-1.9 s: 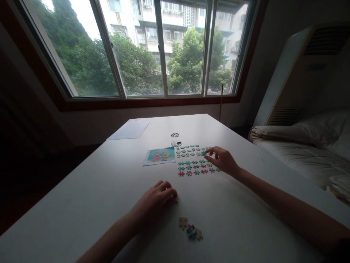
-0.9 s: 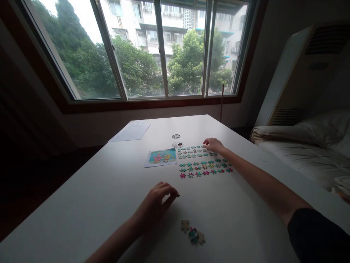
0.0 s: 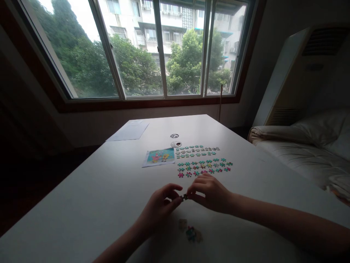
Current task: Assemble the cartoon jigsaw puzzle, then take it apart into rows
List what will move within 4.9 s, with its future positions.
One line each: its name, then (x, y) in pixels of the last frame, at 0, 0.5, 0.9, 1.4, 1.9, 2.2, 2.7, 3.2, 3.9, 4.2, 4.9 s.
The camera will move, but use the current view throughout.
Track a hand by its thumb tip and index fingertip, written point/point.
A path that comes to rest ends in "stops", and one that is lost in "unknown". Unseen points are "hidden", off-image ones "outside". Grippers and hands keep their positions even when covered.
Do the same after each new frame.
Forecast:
yellow and green jigsaw piece: (184, 197) (202, 160) (203, 159) (230, 160) stops
green jigsaw piece with tan back: (183, 224) (183, 227) (180, 215) (180, 213) (180, 210) (182, 197) (186, 201) (207, 161) (208, 159) (207, 154) (206, 143)
dark teal and pink jigsaw piece: (191, 233) (191, 233) (191, 233) (191, 233) (191, 233) (191, 233) (191, 233) (189, 235) (182, 217) (179, 211) (180, 208)
turquoise jigsaw piece with tan back: (199, 237) (199, 237) (199, 237) (199, 237) (199, 237) (199, 237) (199, 237) (197, 239) (188, 218) (183, 214) (187, 211)
left hand: (180, 199)/(182, 191) (181, 225)/(187, 228) (178, 214)/(182, 215) (176, 214)/(180, 214) (177, 208)/(176, 214) (177, 196)/(178, 204) (182, 199)/(182, 206) (190, 251)/(200, 240) (181, 219)/(187, 218) (175, 217)/(184, 210) (171, 210)/(179, 208)
right hand: (189, 197)/(189, 196) (208, 161)/(207, 160) (210, 160)/(209, 160) (233, 159)/(233, 160) (228, 156)/(226, 156) (202, 181)/(199, 179) (190, 208)/(187, 198) (210, 165)/(208, 160) (210, 163)/(209, 158) (210, 157)/(209, 153) (206, 144)/(207, 143)

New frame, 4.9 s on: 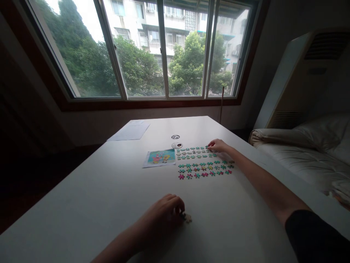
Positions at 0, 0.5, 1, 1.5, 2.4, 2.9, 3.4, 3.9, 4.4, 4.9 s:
dark teal and pink jigsaw piece: (183, 215) (182, 198) (186, 204) (188, 206) (208, 164) (238, 177) stops
turquoise jigsaw piece with tan back: (188, 218) (188, 218) (188, 218) (188, 218) (189, 223) (184, 223) (185, 224) (185, 225) (193, 214) (193, 212)
left hand: (174, 218)/(182, 215) (183, 199)/(178, 202) (187, 205)/(185, 204) (188, 207)/(186, 206) (177, 219)/(189, 218) (178, 221)/(184, 220) (180, 220)/(184, 222) (178, 219)/(181, 223) (186, 216)/(187, 219) (191, 223)/(192, 223)
right hand: (208, 149)/(209, 147) (198, 179)/(196, 179) (193, 214)/(193, 204) (195, 209)/(194, 208) (214, 167)/(214, 167) (238, 173)/(239, 174) (238, 178)/(238, 176) (227, 175)/(227, 176) (198, 217)/(198, 214) (197, 213)/(196, 212)

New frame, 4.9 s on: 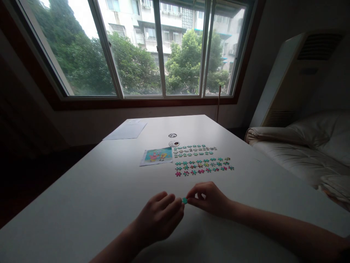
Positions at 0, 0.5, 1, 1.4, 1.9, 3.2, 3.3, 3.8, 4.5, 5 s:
turquoise jigsaw piece with tan back: (185, 201) (190, 182) (206, 162) (210, 147) (210, 144) (207, 147) stops
cartoon reference picture sheet: (157, 156) (157, 156) (157, 156) (157, 156) (157, 156) (142, 177) (143, 177) (147, 180) stops
left hand: (182, 210)/(183, 211) (176, 204)/(177, 207) (173, 203)/(173, 208) (170, 199)/(168, 207) (158, 180)/(154, 169) (150, 204)/(149, 191) (152, 207)/(151, 192) (159, 213)/(158, 194) (159, 214)/(157, 195) (163, 214)/(161, 194)
right hand: (189, 202)/(188, 201) (198, 183)/(196, 183) (213, 164)/(210, 162) (213, 147)/(213, 147) (213, 144)/(212, 144) (228, 160)/(226, 160) (229, 160)/(226, 161) (229, 159)/(227, 160) (228, 160)/(226, 160) (206, 149)/(205, 150)

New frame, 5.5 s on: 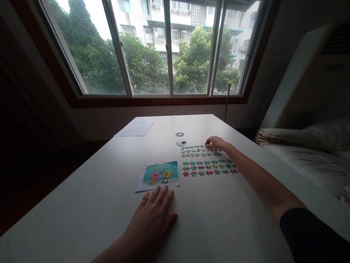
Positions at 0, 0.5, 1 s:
teal jigsaw piece: (207, 146) (204, 152) (224, 189)
right hand: (207, 148)/(206, 146) (203, 155)/(203, 153) (227, 192)/(224, 189)

